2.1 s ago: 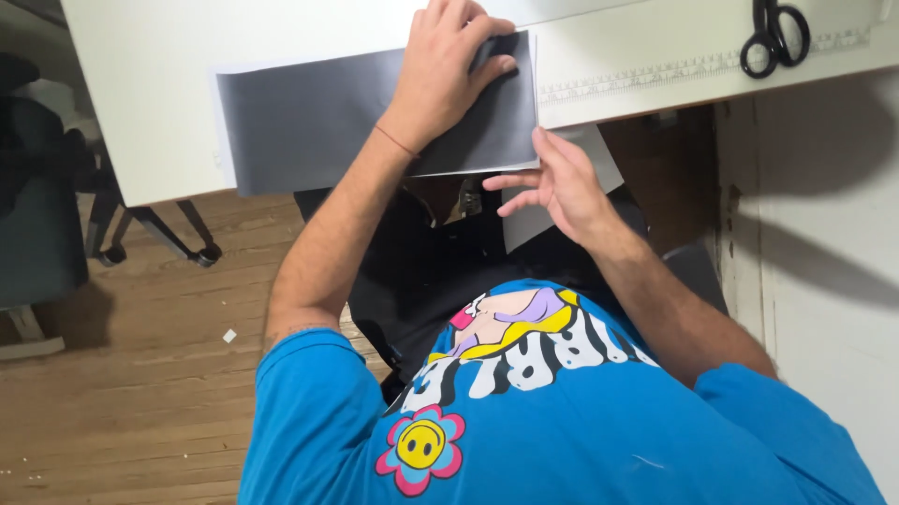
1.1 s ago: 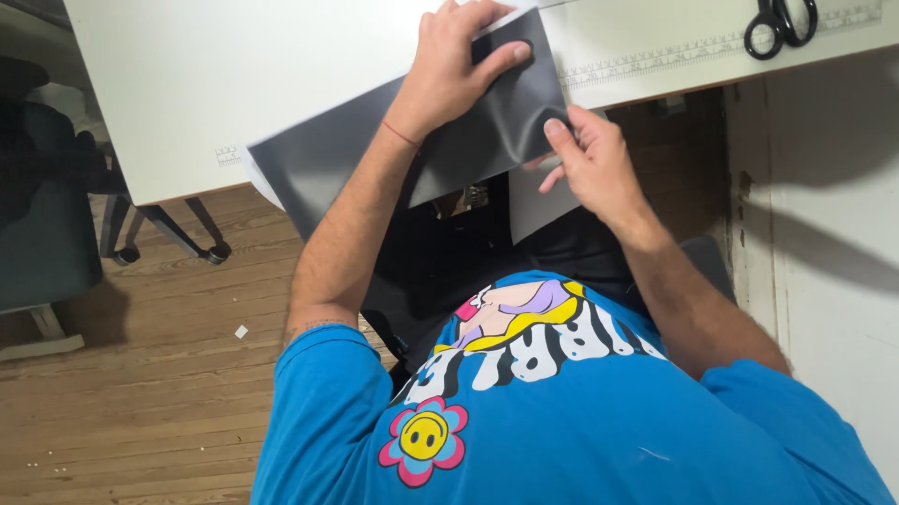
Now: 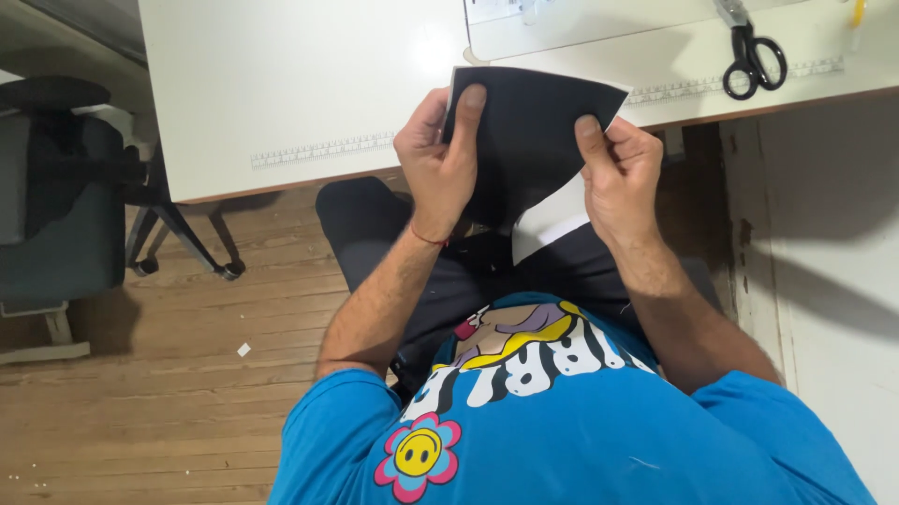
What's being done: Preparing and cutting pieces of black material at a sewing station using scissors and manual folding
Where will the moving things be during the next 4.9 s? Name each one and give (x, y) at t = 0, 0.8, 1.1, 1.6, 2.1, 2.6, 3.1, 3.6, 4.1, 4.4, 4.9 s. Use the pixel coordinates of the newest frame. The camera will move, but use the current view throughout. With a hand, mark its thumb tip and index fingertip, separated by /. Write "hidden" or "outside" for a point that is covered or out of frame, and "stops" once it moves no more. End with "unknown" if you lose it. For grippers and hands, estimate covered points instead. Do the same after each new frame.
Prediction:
black material strip with white backing: (523, 147) (324, 127) (400, 113) (397, 108) (393, 97) (389, 81) (389, 76) (388, 77) stops
left hand: (474, 92)/(482, 117) (394, 60)/(347, 72) (451, 54)/(438, 60) (454, 57)/(434, 43) (456, 53)/(417, 39) (457, 34)/(421, 22) (458, 28)/(416, 15) (458, 21)/(406, 12) (497, 72)/(497, 18) stops
right hand: (582, 119)/(617, 172) (451, 148)/(461, 157) (525, 135)/(529, 125) (501, 117)/(506, 67) (501, 112)/(507, 54) (507, 90)/(509, 32) (505, 84)/(507, 27) (504, 83)/(508, 27) (503, 78)/(506, 22) (503, 77)/(506, 22) outside

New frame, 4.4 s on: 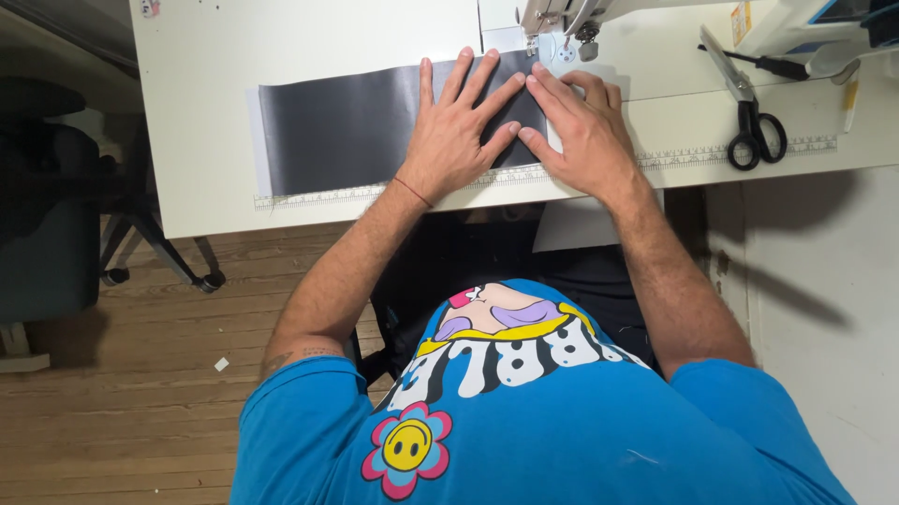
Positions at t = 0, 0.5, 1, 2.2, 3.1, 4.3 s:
black material strip with white backing: (396, 123) (401, 124) (401, 125) (399, 121) (400, 92) (399, 81)
left hand: (516, 127)/(520, 75) (518, 126)/(521, 78) (517, 126)/(521, 78) (513, 126)/(517, 76) (513, 94)/(516, 44) (514, 94)/(508, 30)
right hand: (522, 132)/(529, 78) (770, 70)/(812, 48) (764, 82)/(819, 50) (763, 78)/(803, 60) (762, 78)/(803, 62) (755, 86)/(808, 59)

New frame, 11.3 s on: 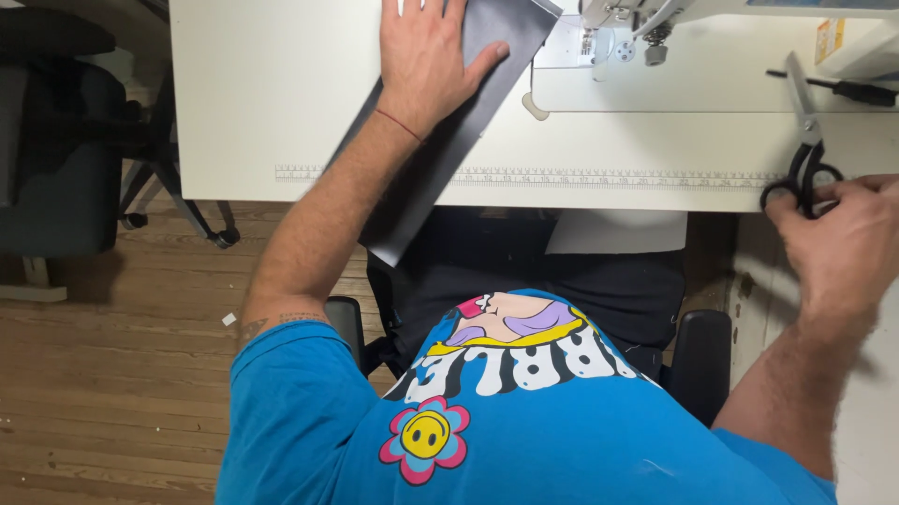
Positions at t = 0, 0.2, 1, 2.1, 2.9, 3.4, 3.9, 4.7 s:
black material strip with white backing: hidden hidden (466, 135) (452, 146) stops
black-handled scissors: (811, 144) (735, 177) (541, 109) (519, 108) (531, 114) (526, 111) (527, 116) (562, 114)
right hand: (781, 196)/(809, 195) (719, 219)/(741, 212) (554, 100)/(555, 159) (533, 114)/(541, 172) (549, 116)/(555, 168) (542, 114)/(568, 167) (545, 120)/(558, 171) (556, 144)/(592, 165)

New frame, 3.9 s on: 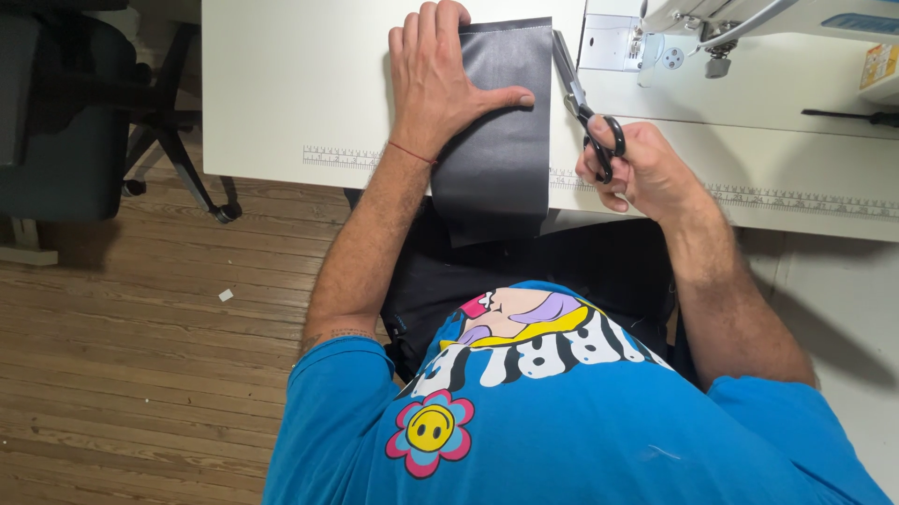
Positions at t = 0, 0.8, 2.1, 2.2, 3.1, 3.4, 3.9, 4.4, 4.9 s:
black material strip with white backing: (492, 143) (487, 143) (408, 118) (402, 116) (483, 138) (521, 134) (582, 149) (584, 168) (487, 197)
black-handled scissors: (587, 116) (617, 116) (808, 161) stops
left hand: (541, 97)/(462, 38) (514, 71)/(459, 24) unknown
right hand: (594, 121)/(599, 173) (597, 145)/(632, 169) (519, 179)/(529, 136) (495, 195)/(506, 137) (550, 230)/(609, 165) (734, 201)/(714, 227) outside/(852, 264) (703, 232)/(731, 218) (505, 119)/(471, 102)

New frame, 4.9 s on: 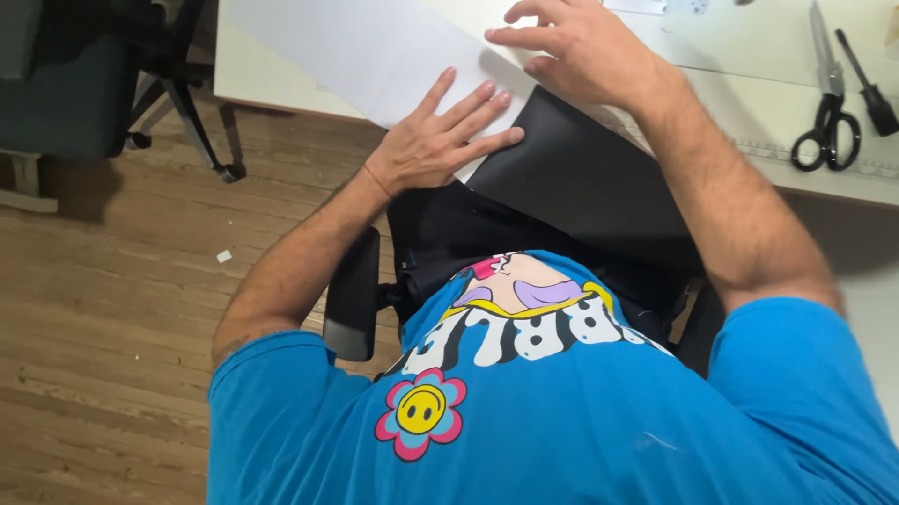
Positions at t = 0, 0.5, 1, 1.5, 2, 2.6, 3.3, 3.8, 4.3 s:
black material strip with white backing: (503, 137) (491, 141) (488, 144) (483, 114) (484, 74) (483, 74) (478, 71) (481, 76) (468, 74)
black-handled scissors: (830, 101) (830, 101) (830, 101) (830, 101) (834, 95) (812, 118) (654, 119) (689, 116) (778, 108)
left hand: (475, 138)/(522, 131) (457, 140)/(508, 129) (462, 147)/(504, 145) (566, 67)/(538, 48) (587, 26)/(586, 39) (578, 3)/(582, 9) (579, 9)/(587, 10) outside/(567, 18) outside
right hand: (527, 61)/(495, 38) (702, 101)/(707, 100) (532, 91)/(536, 97) (613, 30)/(615, 41) (832, 114)/(847, 109) (804, 172)/(818, 167) (650, 185)/(705, 186) (702, 173)/(721, 173) (786, 129)/(821, 120)

